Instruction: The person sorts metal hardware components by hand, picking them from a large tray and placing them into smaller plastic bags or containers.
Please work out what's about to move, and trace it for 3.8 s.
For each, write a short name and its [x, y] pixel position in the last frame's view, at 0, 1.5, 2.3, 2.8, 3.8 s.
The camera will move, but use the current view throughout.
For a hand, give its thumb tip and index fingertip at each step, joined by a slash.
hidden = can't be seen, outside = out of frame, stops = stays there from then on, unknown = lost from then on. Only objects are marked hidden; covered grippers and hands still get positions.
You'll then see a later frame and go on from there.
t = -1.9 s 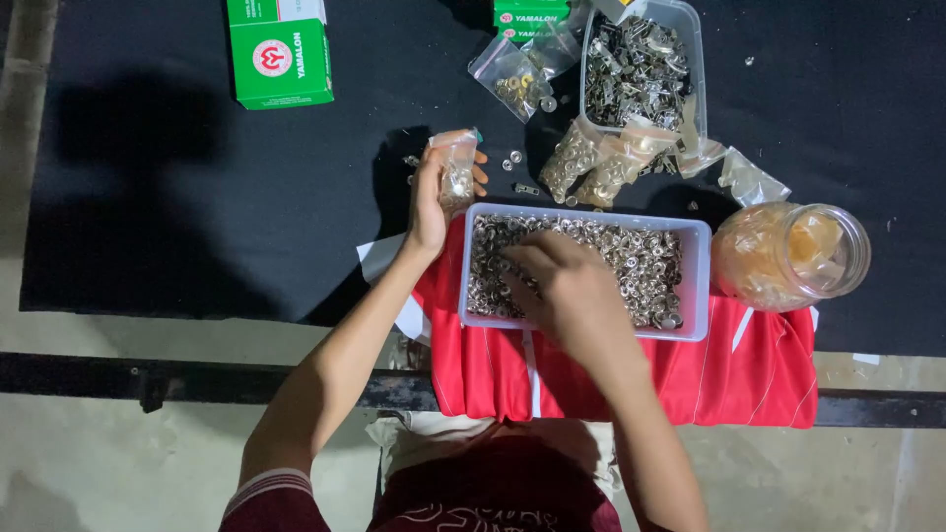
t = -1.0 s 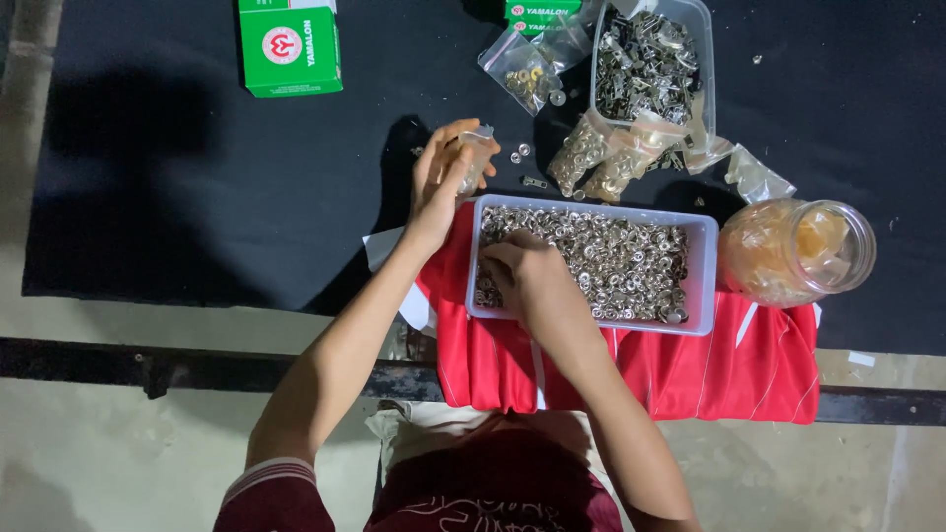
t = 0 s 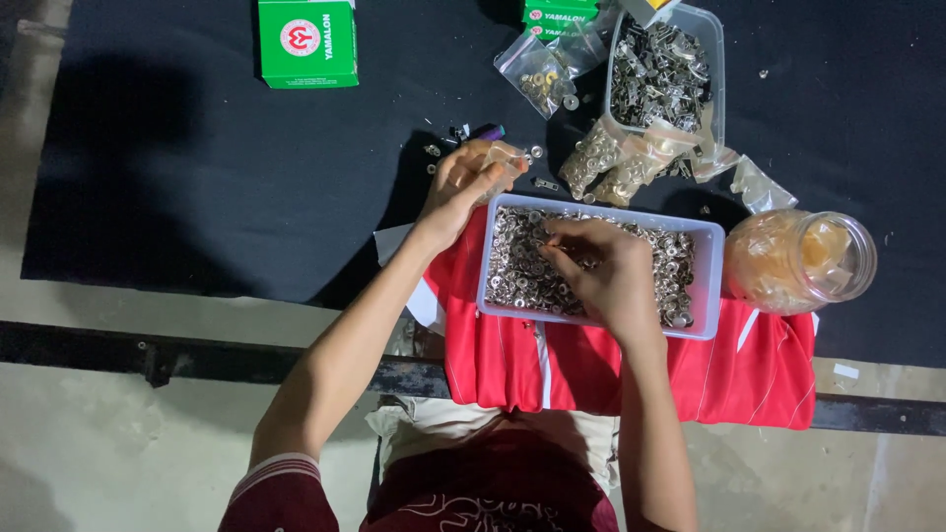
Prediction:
left hand: [494, 168]/[498, 155] [489, 149]/[519, 143] [502, 160]/[518, 149] [501, 152]/[520, 147] [461, 140]/[513, 139]
right hand: [541, 253]/[545, 227] [555, 227]/[552, 215] [578, 168]/[565, 125] [561, 186]/[554, 164] [509, 273]/[503, 232]

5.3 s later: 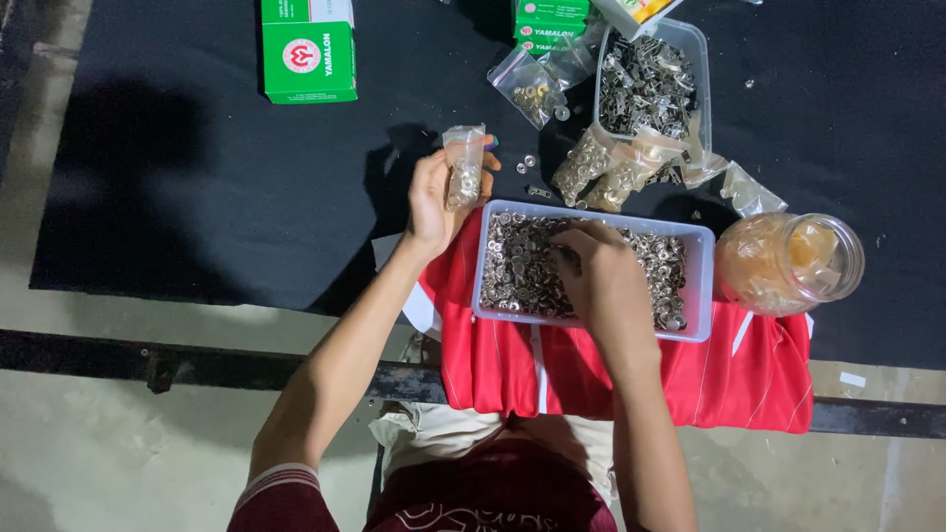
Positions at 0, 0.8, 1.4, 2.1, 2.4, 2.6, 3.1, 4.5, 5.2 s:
small silver metal snap: hidden hidden [551, 232] [549, 243] [551, 246] [547, 246] [607, 238] hidden hidden
left hand: [442, 149]/[490, 136] [457, 153]/[471, 149] [465, 156]/[488, 153] [467, 159]/[488, 154] [466, 159]/[488, 154] [462, 156]/[484, 153] [472, 157]/[488, 157] [451, 152]/[483, 144] [480, 152]/[480, 132]
right hand: [556, 256]/[551, 244] [510, 277]/[517, 246] [548, 247]/[546, 230] [552, 255]/[547, 231] [560, 252]/[549, 230] [557, 247]/[546, 225] [614, 239]/[607, 212] [524, 270]/[513, 240] [511, 279]/[514, 236]

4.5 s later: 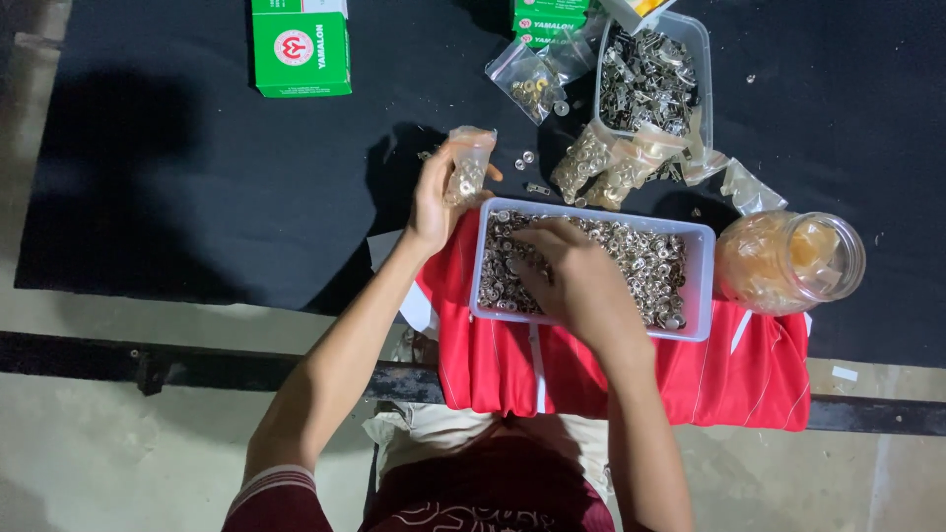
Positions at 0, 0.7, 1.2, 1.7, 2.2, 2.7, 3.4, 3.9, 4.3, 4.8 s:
left hand: [449, 150]/[481, 143] [478, 151]/[478, 131] [489, 161]/[489, 143] [495, 163]/[494, 140] [488, 164]/[485, 138] [490, 165]/[489, 139] [494, 168]/[490, 140] [500, 174]/[491, 141] [497, 173]/[486, 139] [509, 190]/[489, 156]
right hand: [522, 272]/[511, 241] [509, 280]/[512, 237] [492, 296]/[497, 263] [549, 269]/[550, 247] [522, 281]/[515, 259] [509, 295]/[507, 265] [568, 282]/[562, 261] [590, 267]/[576, 244] [578, 277]/[570, 252] [570, 259]/[570, 236]

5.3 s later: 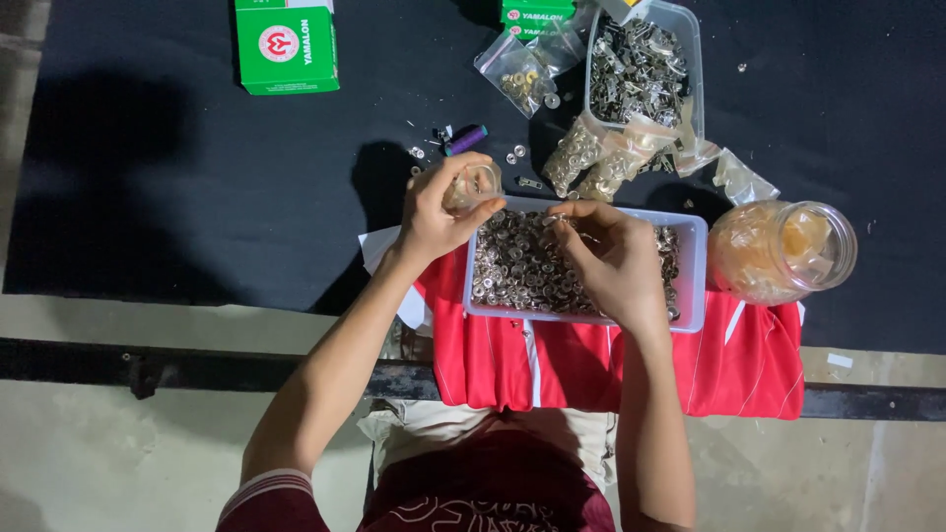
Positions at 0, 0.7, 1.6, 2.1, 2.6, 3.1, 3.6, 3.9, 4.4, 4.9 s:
small clear plastic bag of metal snaps: [471, 186] [479, 194] [476, 188] [472, 183] [475, 188] [471, 192] [446, 169] [446, 169] [450, 172] [470, 190]
pinch of silver metal snaps: [556, 220] [513, 191] [548, 218] [557, 225] [540, 192] [493, 179] hidden hidden hidden hidden
left hand: [504, 198]/[490, 162] [498, 204]/[496, 169] [508, 198]/[495, 162] [505, 194]/[493, 159] [509, 201]/[494, 163] [509, 200]/[495, 162] [437, 147]/[450, 128] [430, 143]/[450, 125] [479, 176]/[472, 137] [507, 213]/[497, 159]
right hand: [555, 227]/[553, 210] [508, 192]/[500, 170] [554, 230]/[547, 196] [562, 235]/[549, 201] [532, 197]/[541, 173] [493, 182]/[496, 167] [527, 245]/[515, 235] [506, 246]/[502, 233] [528, 238]/[528, 221] [536, 236]/[536, 217]

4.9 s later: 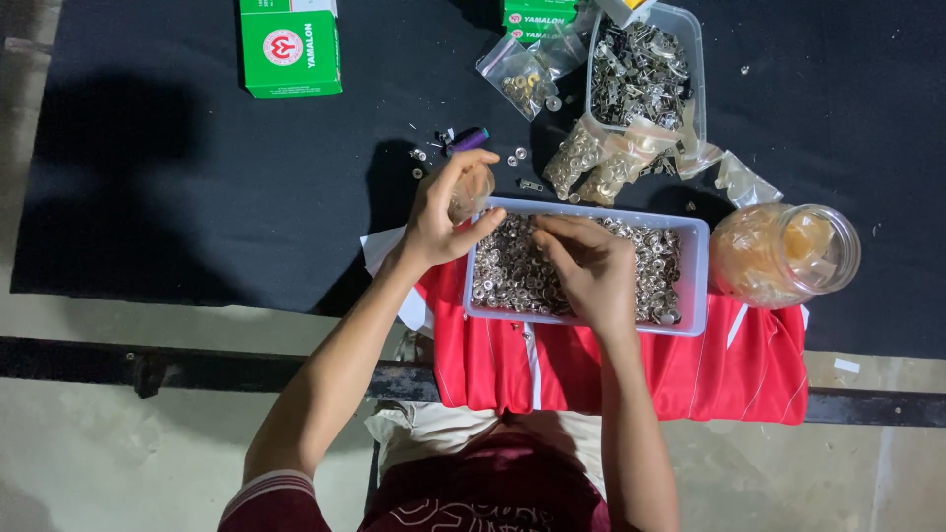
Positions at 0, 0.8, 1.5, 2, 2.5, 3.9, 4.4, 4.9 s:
small clear plastic bag of metal snaps: [470, 191] [472, 197] [473, 201] [472, 201] [474, 205] [448, 152] [440, 165] [445, 167]
left hand: [507, 214]/[497, 160] [506, 210]/[501, 166] [504, 207]/[504, 179] [505, 209]/[504, 181] [507, 208]/[505, 186] [473, 157]/[452, 126] [458, 148]/[442, 134] [424, 148]/[442, 125]
right hand: [536, 237]/[537, 218] [535, 240]/[536, 215] [529, 246]/[528, 235] [543, 239]/[535, 228] [534, 230]/[540, 222] [501, 242]/[499, 217] [524, 270]/[516, 251] [543, 279]/[538, 246]

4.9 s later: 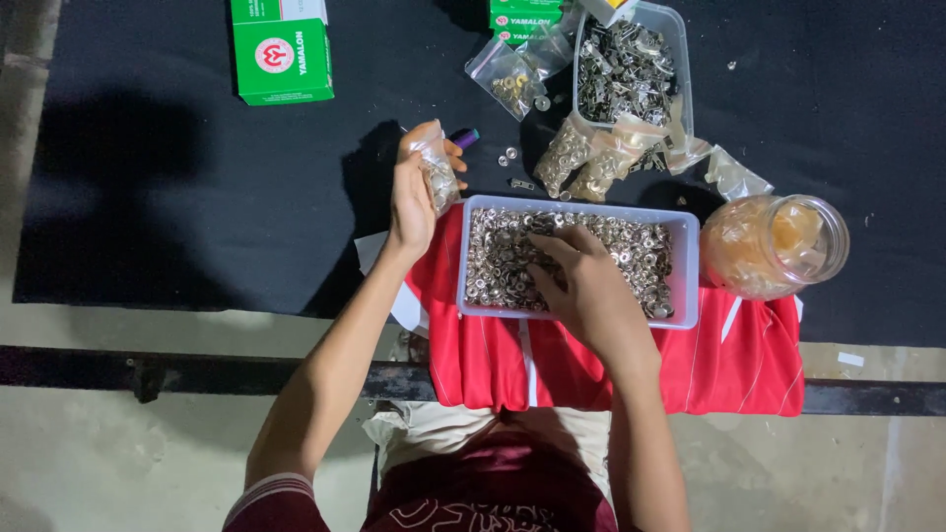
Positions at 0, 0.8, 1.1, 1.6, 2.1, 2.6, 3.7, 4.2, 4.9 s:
small clear plastic bag of metal snaps: [436, 170] [439, 168] [443, 177] [450, 174] [466, 198] [448, 177] [434, 174] [422, 176] [426, 176]
left hand: [415, 152]/[432, 129] [430, 153]/[446, 130] [440, 158]/[454, 134] [451, 174]/[470, 140] [489, 206]/[483, 165] [430, 164]/[457, 146] [417, 147]/[442, 122] [399, 140]/[433, 133] [427, 154]/[430, 147]
right hand: [534, 277]/[529, 244] [550, 263]/[548, 234] [567, 272]/[564, 250] [580, 243]/[575, 236] [507, 208]/[515, 190] [525, 224]/[522, 216] [559, 281]/[560, 246] [583, 244]/[573, 229] [575, 248]/[575, 231]

